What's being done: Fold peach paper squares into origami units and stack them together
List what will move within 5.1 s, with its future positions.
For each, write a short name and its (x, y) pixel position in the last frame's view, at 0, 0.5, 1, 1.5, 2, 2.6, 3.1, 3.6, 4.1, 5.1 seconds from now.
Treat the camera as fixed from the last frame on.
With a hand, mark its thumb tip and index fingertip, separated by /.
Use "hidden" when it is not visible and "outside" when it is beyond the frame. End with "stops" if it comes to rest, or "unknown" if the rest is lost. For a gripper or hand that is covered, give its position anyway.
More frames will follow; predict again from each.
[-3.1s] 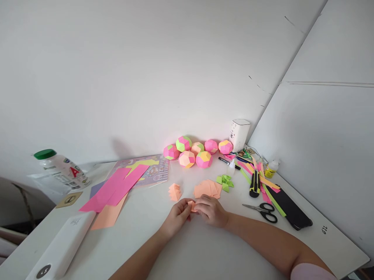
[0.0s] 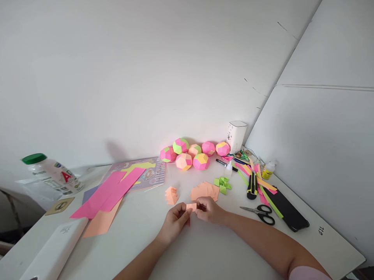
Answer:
left hand: (193, 208)/(185, 218) (190, 206)/(185, 214) (188, 204)/(190, 208) (190, 207)/(195, 202) (191, 211)/(193, 199) (194, 213)/(195, 202) (191, 218)/(193, 202) (190, 204)/(192, 209) (189, 206)/(191, 207) (192, 212)/(194, 202)
right hand: (197, 213)/(201, 212) (195, 210)/(199, 210) (193, 212)/(194, 210) (193, 208)/(192, 210) (195, 210)/(197, 202) (196, 215)/(196, 214) (196, 214)/(193, 206) (195, 210)/(193, 209) (196, 212)/(191, 213) (193, 211)/(195, 211)

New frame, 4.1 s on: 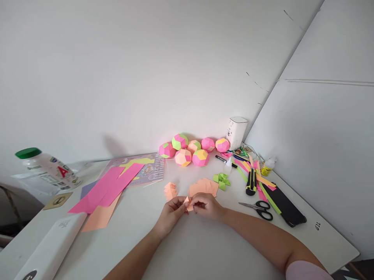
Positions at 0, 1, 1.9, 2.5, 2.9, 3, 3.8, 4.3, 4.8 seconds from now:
folded peach origami unit: (189, 204) (191, 202) (192, 206) (191, 205) (192, 204) (191, 205) (195, 194) (189, 201) (171, 200)
left hand: (189, 202)/(191, 202) (191, 207)/(193, 198) (193, 209)/(195, 198) (193, 209)/(196, 199) (192, 208)/(195, 199) (192, 207)/(196, 199) (187, 211)/(193, 205) (205, 236)/(214, 235) (205, 237)/(213, 237)
right hand: (195, 208)/(191, 209) (192, 207)/(194, 207) (197, 211)/(194, 205) (195, 211)/(190, 204) (196, 210)/(189, 203) (195, 211)/(187, 206) (196, 194)/(195, 196) (194, 199)/(191, 201) (177, 197)/(174, 201)

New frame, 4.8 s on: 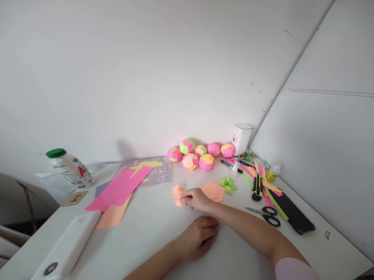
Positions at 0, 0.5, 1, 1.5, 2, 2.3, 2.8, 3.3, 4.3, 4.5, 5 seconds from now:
peach paper square: hidden hidden hidden hidden (203, 194) (203, 194) (203, 194) (202, 195) (196, 205) (197, 206) (198, 208)
left hand: (213, 239)/(221, 240) (212, 238)/(221, 240) (213, 237)/(222, 239) (213, 236)/(223, 239) (213, 237)/(222, 240) (212, 238)/(221, 239) (212, 238)/(221, 241) (198, 203)/(199, 198) (195, 200)/(199, 210) (196, 202)/(200, 206) (200, 207)/(202, 208)
right hand: (185, 200)/(181, 203) (203, 201)/(200, 192) (206, 198)/(203, 197) (206, 199)/(203, 195) (206, 199)/(202, 194) (209, 200)/(202, 194) (209, 196)/(202, 192) (206, 194)/(204, 187) (200, 206)/(198, 208) (200, 205)/(200, 209) (200, 204)/(202, 207)

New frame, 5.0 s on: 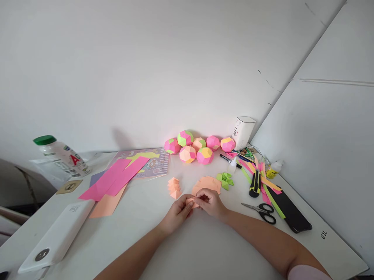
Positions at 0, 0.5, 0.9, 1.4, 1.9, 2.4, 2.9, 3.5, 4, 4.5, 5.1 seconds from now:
peach paper square: (193, 202) (193, 202) (193, 202) (192, 200) (192, 201) (191, 200) (191, 199) (190, 198) (191, 198) (195, 194) (193, 198)
left hand: (194, 201)/(197, 202) (195, 201)/(196, 202) (195, 201)/(196, 202) (193, 200)/(195, 202) (193, 200)/(194, 201) (195, 203)/(192, 210) (195, 204)/(192, 213) (194, 203)/(188, 210) (196, 202)/(192, 208) (190, 200)/(186, 205) (189, 195)/(190, 195)
right hand: (195, 199)/(197, 201) (195, 199)/(198, 202) (195, 199)/(198, 202) (195, 199)/(195, 197) (195, 199)/(196, 202) (196, 198)/(197, 202) (195, 203)/(200, 206) (199, 205)/(199, 205) (195, 203)/(195, 205) (197, 198)/(204, 200) (194, 199)/(197, 208)

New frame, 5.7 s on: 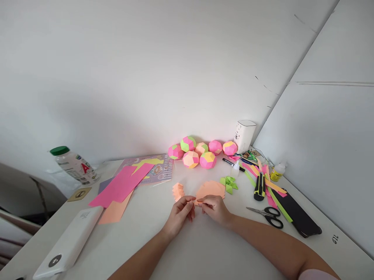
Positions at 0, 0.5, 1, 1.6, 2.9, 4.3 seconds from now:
left hand: (193, 200)/(196, 200) (195, 202)/(196, 203) (195, 199)/(195, 207) (199, 205)/(195, 211) (198, 204)/(193, 211) (199, 207)/(197, 212)
right hand: (200, 203)/(196, 205) (204, 203)/(197, 202) (198, 209)/(197, 212) (200, 203)/(200, 208) (201, 202)/(203, 202) (200, 207)/(206, 210)

